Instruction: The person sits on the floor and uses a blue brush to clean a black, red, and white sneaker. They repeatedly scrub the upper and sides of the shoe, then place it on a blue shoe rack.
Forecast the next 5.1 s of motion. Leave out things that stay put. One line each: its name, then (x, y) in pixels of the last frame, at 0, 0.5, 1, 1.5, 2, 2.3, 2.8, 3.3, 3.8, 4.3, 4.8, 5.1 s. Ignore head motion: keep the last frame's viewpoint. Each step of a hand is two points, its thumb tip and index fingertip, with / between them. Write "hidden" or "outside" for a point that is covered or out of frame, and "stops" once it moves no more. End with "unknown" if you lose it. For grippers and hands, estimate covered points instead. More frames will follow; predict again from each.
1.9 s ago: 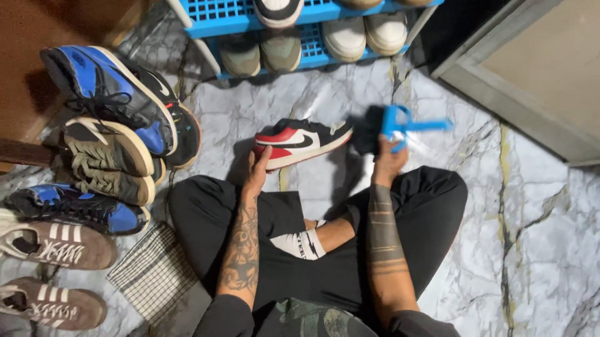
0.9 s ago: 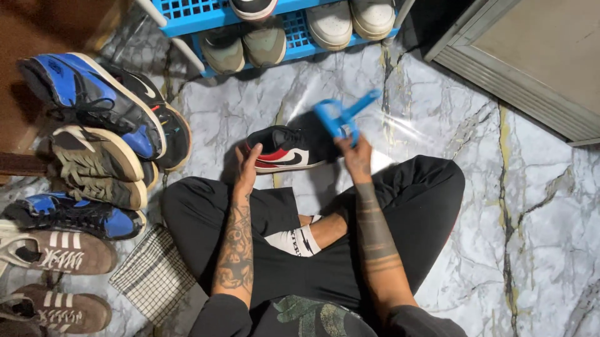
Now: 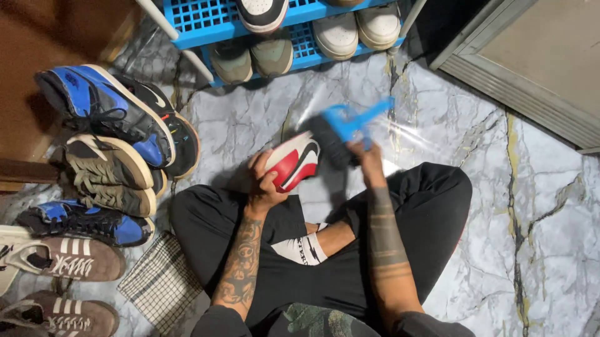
black, red and white sneaker: (294, 161) (299, 162) (286, 147) (292, 160) (288, 156) (294, 150) (291, 148) (290, 150) (290, 148) (292, 143) (299, 154) (299, 149)
blue brush with black bristles: (341, 128) (356, 127) (369, 125) (364, 123) (348, 125) (368, 123) (349, 116) (351, 119) (351, 118) (368, 115) (305, 150) (371, 121)
left hand: (290, 174)/(277, 174) (293, 178)/(280, 182) (264, 172)/(258, 147) (256, 158)/(253, 152) (255, 147)/(257, 156) (258, 150)/(263, 161) (260, 147)/(267, 159) (257, 148)/(261, 158) (257, 147)/(263, 157) (254, 144)/(268, 158) (261, 150)/(264, 156) (266, 153)/(268, 158)
right hand: (349, 147)/(358, 152) (353, 143)/(362, 148) (359, 136)/(361, 144) (353, 139)/(361, 146) (347, 144)/(355, 150) (358, 134)/(362, 139) (344, 137)/(348, 140) (350, 135)/(355, 139) (349, 132)/(351, 139) (361, 127)/(363, 132) (319, 162)/(330, 164) (362, 136)/(369, 143)

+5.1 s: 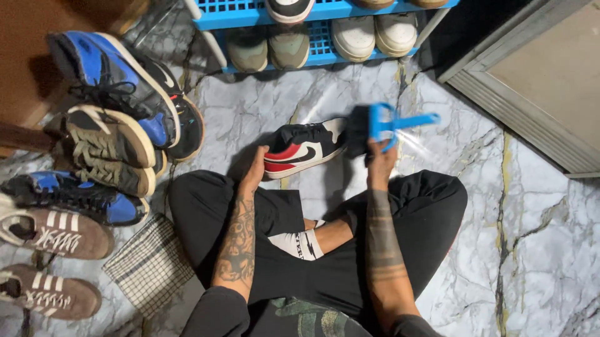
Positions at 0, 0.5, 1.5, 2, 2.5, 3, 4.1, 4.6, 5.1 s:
black, red and white sneaker: (304, 148) (300, 153) (292, 149) (286, 152) (296, 148) (291, 144) (304, 151) (295, 143) (287, 141)
blue brush with black bristles: (380, 128) (342, 132) (313, 141) (330, 133) (358, 126) (360, 124) (353, 129) (345, 127) (329, 127)
left hand: (271, 148)/(272, 153) (278, 155)/(275, 152) (285, 161)/(269, 153) (262, 156)/(255, 137) (264, 139)/(261, 140) (251, 138)/(267, 153) (297, 161)/(279, 150) (286, 151)/(269, 135) (264, 144)/(262, 131)
right hand: (369, 142)/(375, 149) (351, 146)/(359, 150) (326, 156)/(334, 158) (332, 148)/(340, 149) (354, 141)/(357, 145) (353, 141)/(360, 146) (355, 146)/(363, 152) (347, 146)/(355, 150) (333, 146)/(340, 148)

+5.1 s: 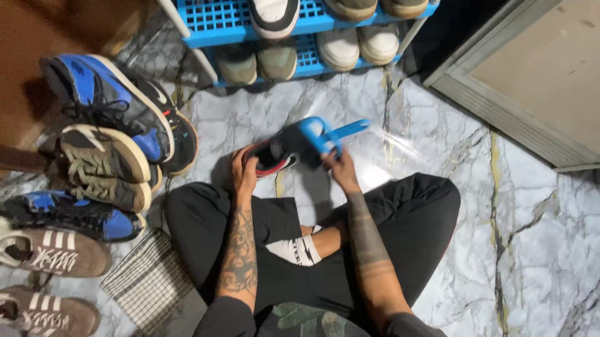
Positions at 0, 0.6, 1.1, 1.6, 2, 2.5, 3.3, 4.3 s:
black, red and white sneaker: (279, 154) (286, 150) (287, 152) (289, 152) (291, 159) (290, 162) (294, 159) (289, 157)
blue brush with black bristles: (320, 139) (363, 134) (361, 131) (360, 133) (359, 136) (364, 135) (362, 134) (357, 133)
left hand: (257, 159)/(254, 147) (255, 150)/(253, 152) (253, 150)/(248, 150) (259, 150)/(256, 153) (254, 156)/(263, 169) (255, 149)/(251, 153) (270, 168)/(247, 153) (268, 162)/(257, 159)
right hand: (324, 157)/(332, 158) (352, 146)/(359, 152) (352, 144)/(355, 151) (354, 145)/(358, 153) (355, 146)/(359, 153) (361, 145)/(366, 152) (356, 144)/(360, 149) (349, 146)/(355, 155)

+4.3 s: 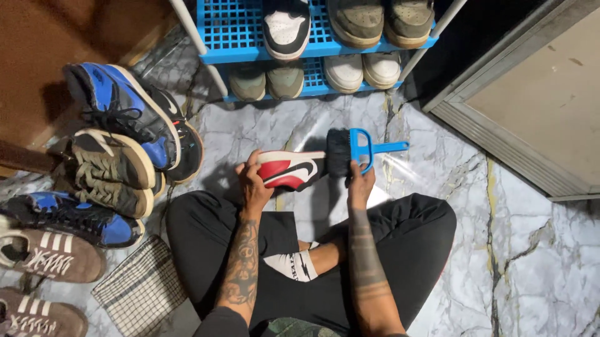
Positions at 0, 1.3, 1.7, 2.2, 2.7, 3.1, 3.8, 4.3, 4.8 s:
black, red and white sneaker: (292, 169) (284, 160) (289, 173) (291, 169) (290, 173) (291, 174) (280, 170) (290, 170) (284, 172)
blue brush with black bristles: (359, 151) (342, 149) (341, 152) (360, 145) (351, 151) (354, 152) (329, 153) (366, 152) (336, 151)
left hand: (271, 173)/(261, 169) (254, 173)/(247, 155) (260, 175)/(261, 160) (259, 171)/(257, 166) (259, 171)/(255, 171) (257, 165)/(255, 168) (252, 161)/(250, 171) (255, 171)/(249, 161) (257, 171)/(248, 166)
right hand: (351, 163)/(356, 172) (334, 164)/(341, 169) (337, 166)/(344, 171) (349, 163)/(355, 167) (345, 167)/(350, 173) (348, 168)/(354, 174) (331, 171)/(335, 175) (353, 165)/(359, 171) (338, 167)/(345, 172)

